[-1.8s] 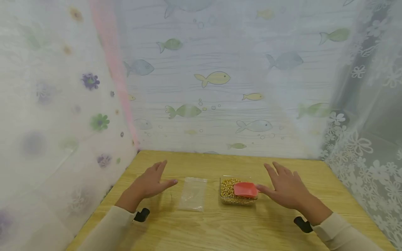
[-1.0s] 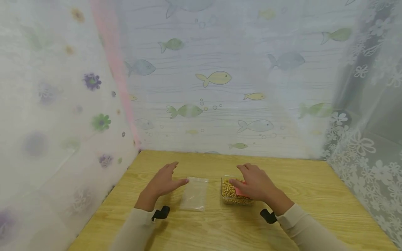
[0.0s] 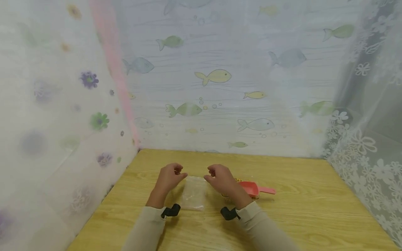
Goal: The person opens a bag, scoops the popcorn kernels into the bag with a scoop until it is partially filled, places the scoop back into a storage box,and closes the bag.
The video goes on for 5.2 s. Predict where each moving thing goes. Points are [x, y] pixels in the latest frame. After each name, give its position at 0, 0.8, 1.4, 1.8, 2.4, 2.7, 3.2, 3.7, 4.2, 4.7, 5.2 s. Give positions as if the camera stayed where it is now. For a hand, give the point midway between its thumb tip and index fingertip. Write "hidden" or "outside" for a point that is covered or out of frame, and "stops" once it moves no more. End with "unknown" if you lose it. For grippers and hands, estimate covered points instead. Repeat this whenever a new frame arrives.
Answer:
clear plastic zip bag: [193, 193] [193, 193] [193, 193] [193, 193] [190, 190] [190, 189] [197, 187] [202, 186] [205, 193] [205, 196] [207, 195]
left hand: [184, 171] [182, 181] [183, 183] [184, 179] [180, 174] [179, 172] [185, 169] [190, 167] [197, 175] [200, 177] [204, 176]
right hand: [204, 172] [203, 182] [203, 183] [203, 182] [201, 170] [201, 169] [208, 167] [215, 169] [216, 180] [214, 188] [215, 191]

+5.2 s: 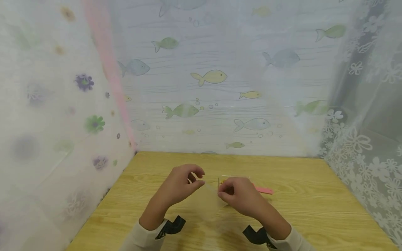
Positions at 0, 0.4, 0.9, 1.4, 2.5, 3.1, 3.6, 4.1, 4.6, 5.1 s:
left hand: [203, 180] [212, 187] [216, 187] [213, 188] [214, 189] [213, 191] [213, 193] [212, 194] [211, 194] [204, 191]

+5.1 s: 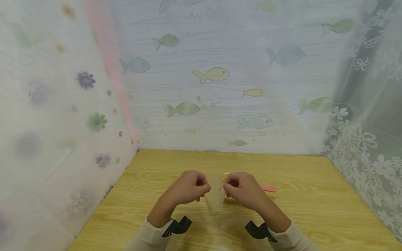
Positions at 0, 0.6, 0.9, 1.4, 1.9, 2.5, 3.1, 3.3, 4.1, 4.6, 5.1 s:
left hand: [206, 190] [204, 191] [208, 185] [217, 186] [214, 187] [211, 188] [213, 184] [212, 181] [215, 183] [214, 182] [211, 183]

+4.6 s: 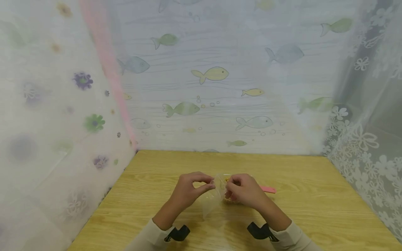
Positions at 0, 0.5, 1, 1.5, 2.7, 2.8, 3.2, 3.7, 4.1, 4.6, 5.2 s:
clear plastic zip bag: [213, 197] [210, 196] [208, 195] [205, 194] stops
pink plastic scoop: [268, 190] [268, 190] [268, 190] [268, 190] [251, 186] [253, 185] [256, 182] [250, 184] [245, 185] [240, 185] [239, 184]
left hand: [213, 184] [211, 185] [208, 183] [205, 182] stops
right hand: [224, 189] [227, 189] [242, 182] [256, 185] [261, 185] [262, 184] [265, 182] [259, 183] [253, 185] [248, 186] [247, 186]

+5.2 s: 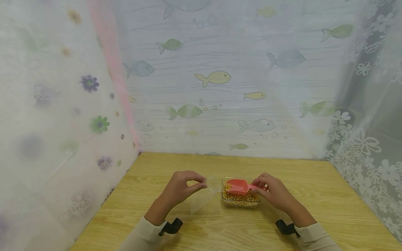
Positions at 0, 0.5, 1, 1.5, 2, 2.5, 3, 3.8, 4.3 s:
pink plastic scoop: [241, 186] [240, 184] [236, 184] [233, 187] [233, 188] [231, 190] [229, 190] [235, 187] [250, 183]
left hand: [205, 185] [206, 185] [209, 187] [212, 190] [213, 191] [212, 191] [212, 191] [212, 191] [209, 188]
right hand: [249, 188] [249, 185] [246, 184] [243, 187] [242, 188] [240, 190] [239, 184] [250, 187] [265, 184]

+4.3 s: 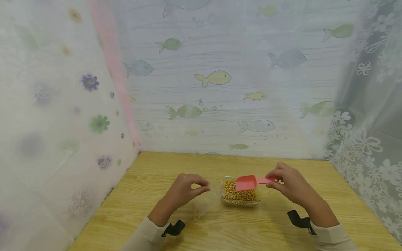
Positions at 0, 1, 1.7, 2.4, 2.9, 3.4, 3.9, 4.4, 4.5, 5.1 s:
pink plastic scoop: [249, 183] [257, 187] [251, 190] [245, 192] [243, 191] [241, 192] [243, 191] [242, 189] [242, 187] [242, 184]
right hand: [264, 184] [268, 185] [262, 190] [257, 194] [254, 193] [252, 192] [254, 192] [255, 191] [255, 189] [256, 185]

